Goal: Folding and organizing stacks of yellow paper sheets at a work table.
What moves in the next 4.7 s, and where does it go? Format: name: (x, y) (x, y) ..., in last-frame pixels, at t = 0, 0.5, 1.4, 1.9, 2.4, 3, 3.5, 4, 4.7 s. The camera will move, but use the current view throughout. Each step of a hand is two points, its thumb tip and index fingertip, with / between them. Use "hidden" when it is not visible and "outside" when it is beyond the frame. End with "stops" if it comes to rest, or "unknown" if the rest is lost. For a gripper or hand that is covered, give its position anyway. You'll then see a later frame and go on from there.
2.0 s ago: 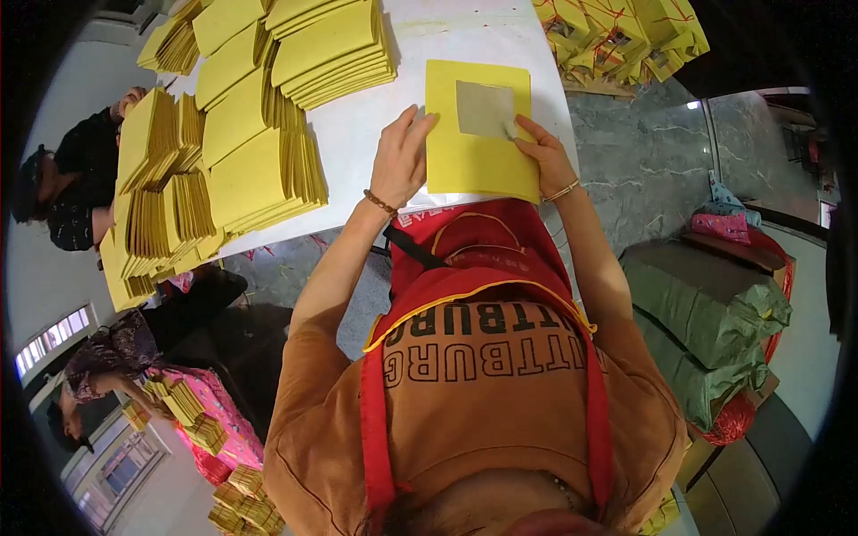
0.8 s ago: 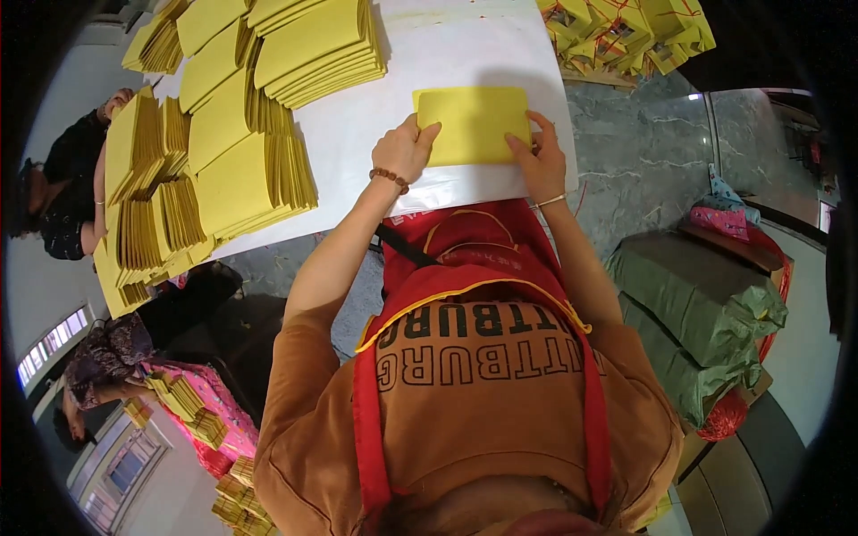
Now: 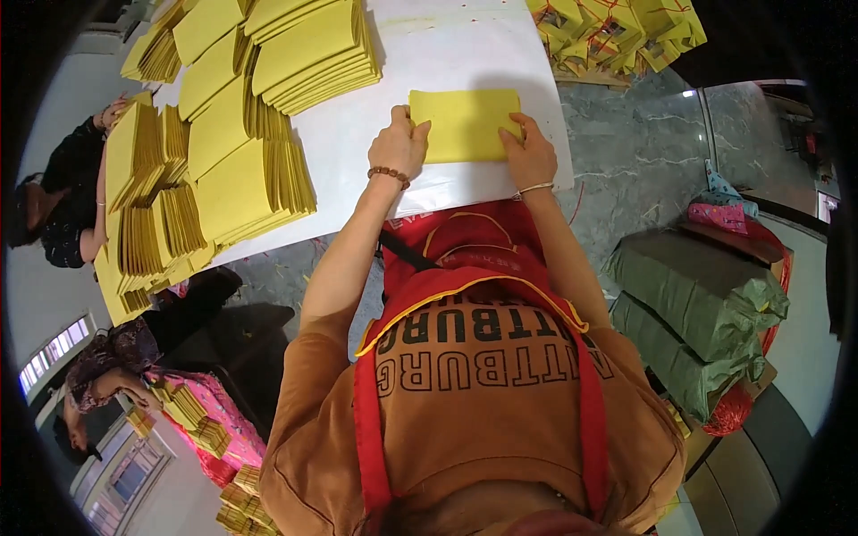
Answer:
folded yellow paper bundle: (464, 126) (469, 125) (468, 116) (470, 123) (469, 119) (463, 130) (465, 129) (448, 127) (453, 107)
left hand: (424, 122)/(408, 114) (483, 144)/(482, 110) (471, 148)/(460, 105) (470, 162)/(466, 118) (461, 153)/(461, 116) unknown
right hand: (504, 132)/(514, 117) (504, 133)/(514, 118) (463, 159)/(471, 119) (448, 167)/(456, 124) (448, 168)/(454, 121) (475, 142)/(469, 105) (482, 146)/(477, 108) (469, 140)/(462, 102) (475, 114)/(477, 62)

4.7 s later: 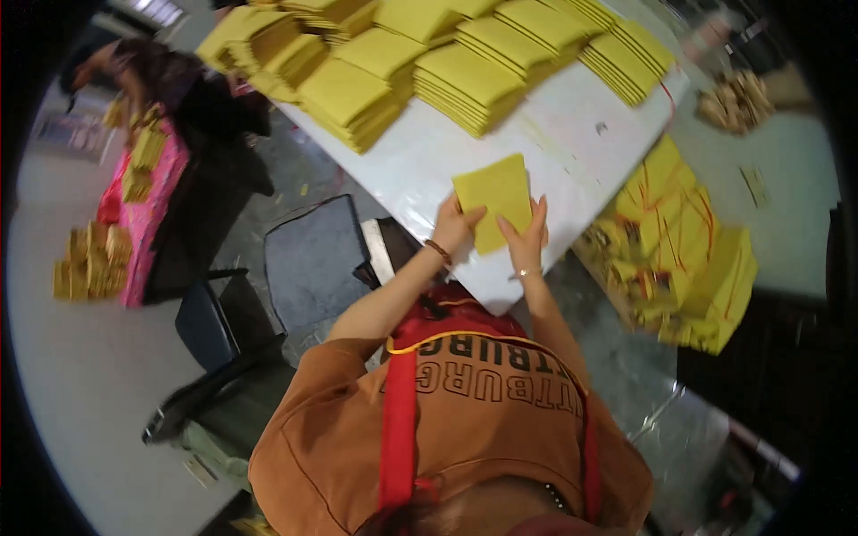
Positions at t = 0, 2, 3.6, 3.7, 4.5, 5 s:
folded yellow paper bundle: (493, 201) (633, 53) (622, 47) stops
left hand: (485, 210)/(484, 191) (599, 64)/(593, 66) (554, 171)/(554, 167) (560, 169)/(559, 165) (593, 72)/(581, 74) (593, 60)/(583, 59)
right hand: (502, 220)/(541, 197) (633, 77)/(641, 63) (614, 92)/(615, 55) (613, 93)/(613, 54) (626, 88)/(630, 48) (627, 89)/(633, 49)

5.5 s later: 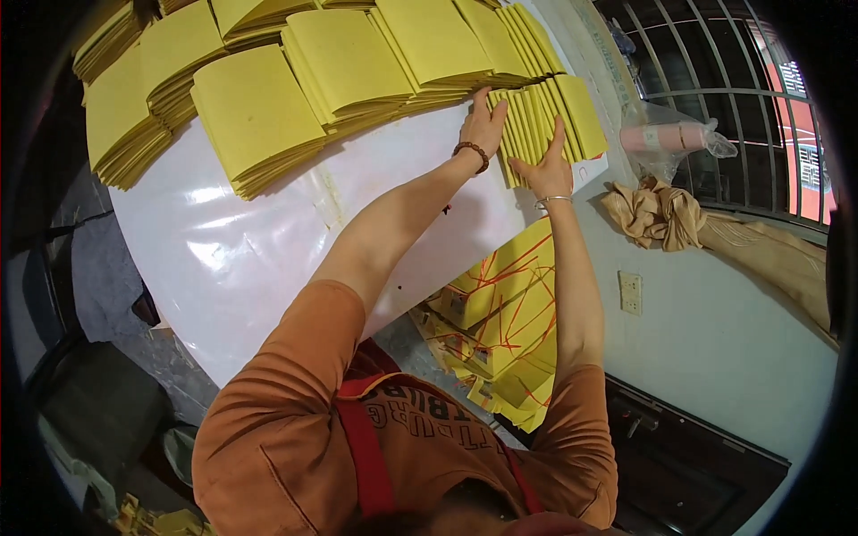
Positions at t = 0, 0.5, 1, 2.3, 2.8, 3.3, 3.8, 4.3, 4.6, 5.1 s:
left hand: (503, 103)/(486, 90) (515, 110)/(484, 93) (504, 128)/(468, 97) (203, 242)/(186, 214) (205, 243)/(188, 214) (204, 239)/(187, 211) (200, 241)/(184, 212) (197, 233)/(183, 205) unknown
right hand: (515, 162)/(560, 118) (511, 165)/(560, 120) (494, 174)/(518, 135) outside outside (380, 213)/(382, 184) (370, 279)/(382, 257) (489, 140)/(512, 118) (480, 132)/(491, 104) (490, 131)/(501, 120)

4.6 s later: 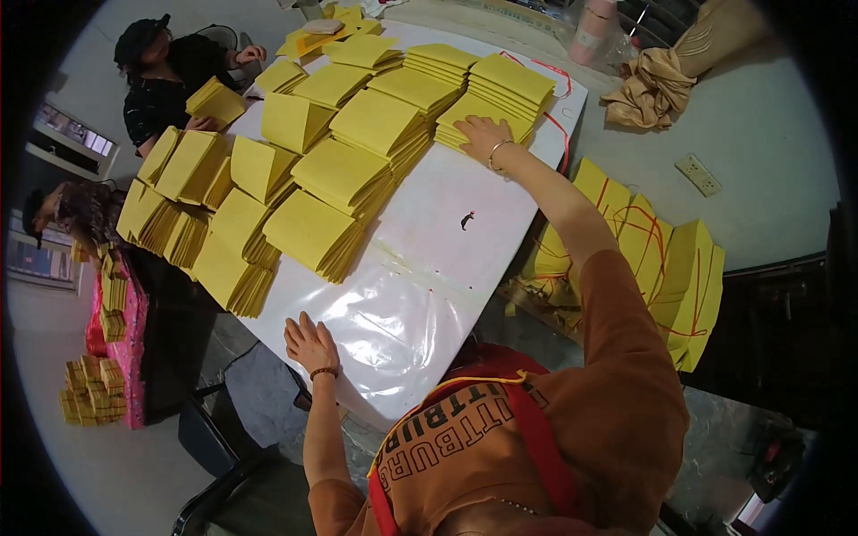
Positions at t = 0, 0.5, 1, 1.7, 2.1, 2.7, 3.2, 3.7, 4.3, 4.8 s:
yellow paper bundle with silver foil square: hidden hidden hidden hidden (286, 37) (286, 37) (286, 37) (286, 37) (232, 108) (347, 174)
right hand: (463, 149)/(456, 126) (470, 143)/(474, 129) (480, 131)/(483, 124) (477, 147)/(478, 126) (450, 282)/(449, 258) (452, 283)/(453, 262) (424, 293)/(419, 271) (721, 310)/(722, 293) (602, 109)/(564, 85) (420, 187)/(400, 162)

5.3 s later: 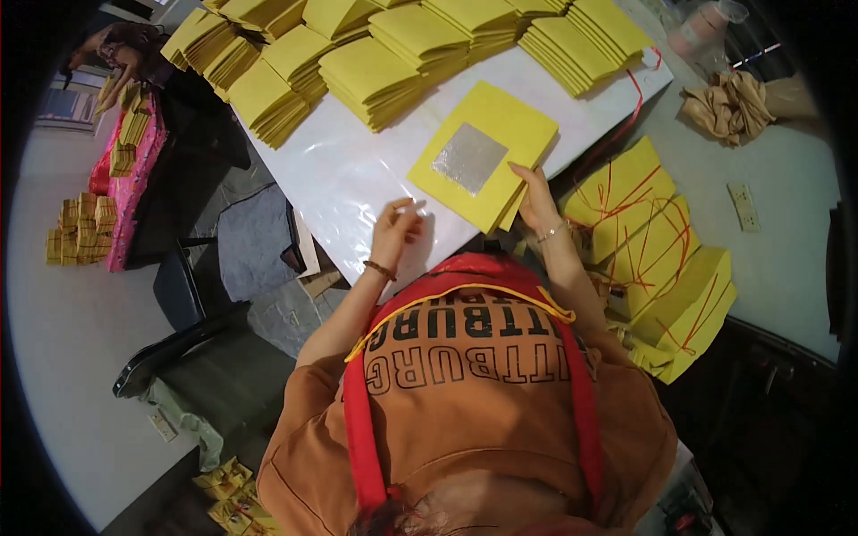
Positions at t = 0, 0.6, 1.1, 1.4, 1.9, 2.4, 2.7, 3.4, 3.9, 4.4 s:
yellow paper bundle with silver foil square: (484, 153) (475, 146) (478, 148) (475, 149) (472, 152) (473, 153) (473, 150) (499, 209) (461, 170) (465, 171)
left hand: (413, 208)/(414, 199) (417, 157)/(412, 145) (422, 164)/(414, 152) (417, 163)/(411, 152) (421, 166)/(414, 145) (429, 155)/(412, 135) (429, 154)/(412, 135) (480, 176)/(507, 103) (434, 171)/(432, 160) (458, 169)/(450, 142)
right hand: (514, 165)/(514, 156) (528, 159)/(520, 159) (517, 179)/(510, 175) (495, 183)/(504, 170) (498, 188)/(518, 171) (502, 178)/(510, 173) (489, 167)/(487, 163) (530, 189)/(489, 158) (471, 107)/(451, 66) (500, 206)/(508, 190)

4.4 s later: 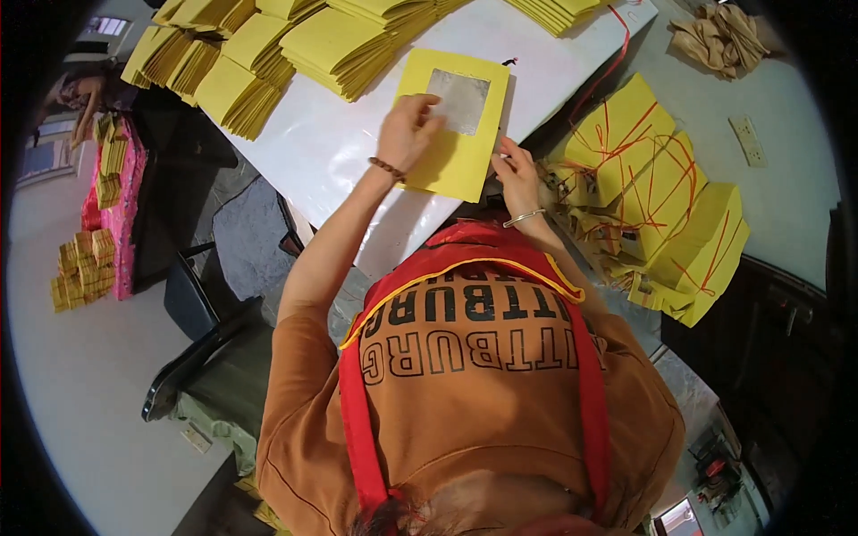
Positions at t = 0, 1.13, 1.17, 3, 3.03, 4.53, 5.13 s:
left hand: (444, 122)/(431, 96) (462, 115)/(459, 110) (460, 115)/(458, 110) (466, 123)/(463, 105) (466, 124)/(464, 105) (468, 121)/(467, 108) (454, 114)/(460, 118)
right hand: (495, 156)/(502, 138) (482, 145)/(483, 134) (487, 141)/(485, 131) (449, 151)/(458, 112) (449, 152)/(458, 112) (462, 143)/(462, 113) (460, 141)/(463, 113)

